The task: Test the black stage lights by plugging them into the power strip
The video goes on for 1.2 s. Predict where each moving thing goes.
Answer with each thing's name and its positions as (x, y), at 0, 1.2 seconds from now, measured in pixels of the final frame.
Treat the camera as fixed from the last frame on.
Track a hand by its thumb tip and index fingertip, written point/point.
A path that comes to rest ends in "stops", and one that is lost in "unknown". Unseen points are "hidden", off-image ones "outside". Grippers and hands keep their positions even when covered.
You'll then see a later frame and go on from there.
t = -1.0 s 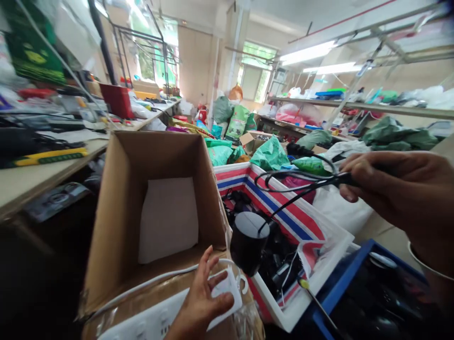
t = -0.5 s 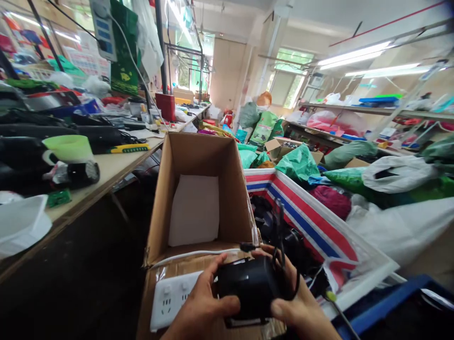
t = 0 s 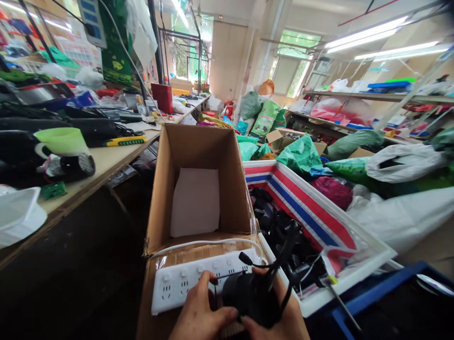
black stage light with cord: (252, 298) (209, 260)
left hand: (227, 310)/(219, 284) (193, 275)/(180, 261)
right hand: (244, 320)/(252, 273) (249, 271)/(249, 267)

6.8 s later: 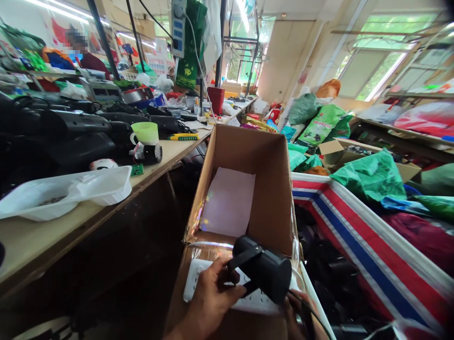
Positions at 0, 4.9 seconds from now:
left hand: (246, 288)/(241, 268) (319, 299)/(328, 287)

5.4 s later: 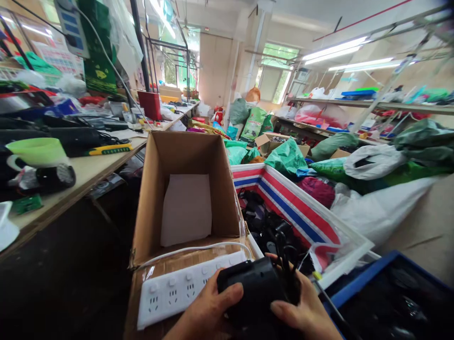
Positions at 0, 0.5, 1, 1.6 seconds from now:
black stage light with cord: (254, 291) (255, 274) (223, 255) (212, 246)
left hand: (239, 286)/(244, 271) (244, 292)/(242, 278) (208, 267)/(198, 259) (194, 265)/(184, 257)
right hand: (278, 305)/(265, 260) (252, 285)/(270, 253) (260, 280)/(262, 284) (247, 268)/(242, 268)

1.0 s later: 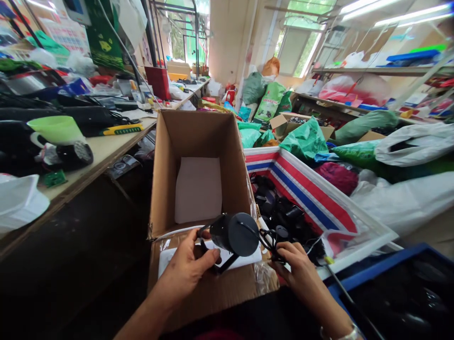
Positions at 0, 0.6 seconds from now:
black stage light with cord: (235, 234) (224, 226)
left hand: (221, 245)/(210, 237) (206, 242)/(197, 234)
right hand: (271, 260)/(272, 263) (258, 248)/(253, 248)

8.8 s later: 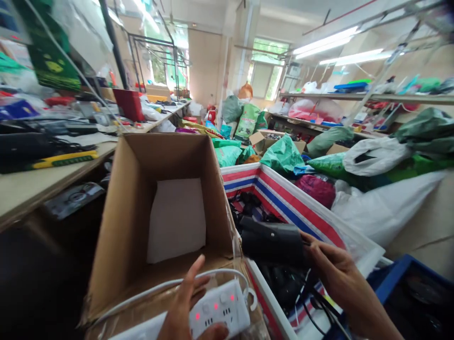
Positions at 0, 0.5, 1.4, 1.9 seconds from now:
black stage light with cord: (273, 243) (250, 325) (247, 303) (195, 293)
left hand: (217, 318)/(199, 260) outside/(217, 319) outside/(203, 322) outside/(146, 313)
right hand: (307, 247)/(297, 251) outside/(275, 269) (254, 324)/(245, 309) (235, 318)/(233, 309)

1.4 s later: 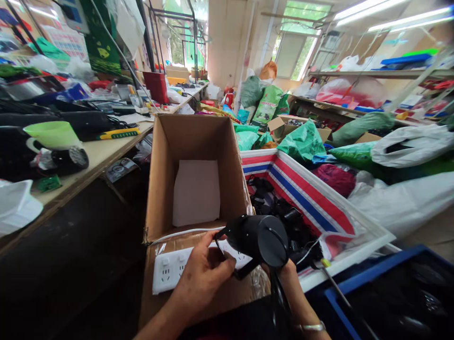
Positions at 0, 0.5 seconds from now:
black stage light with cord: (259, 240) (221, 230)
left hand: (237, 256)/(230, 240) (198, 246)/(192, 231)
right hand: (263, 258)/(256, 249) (249, 252)/(246, 248)

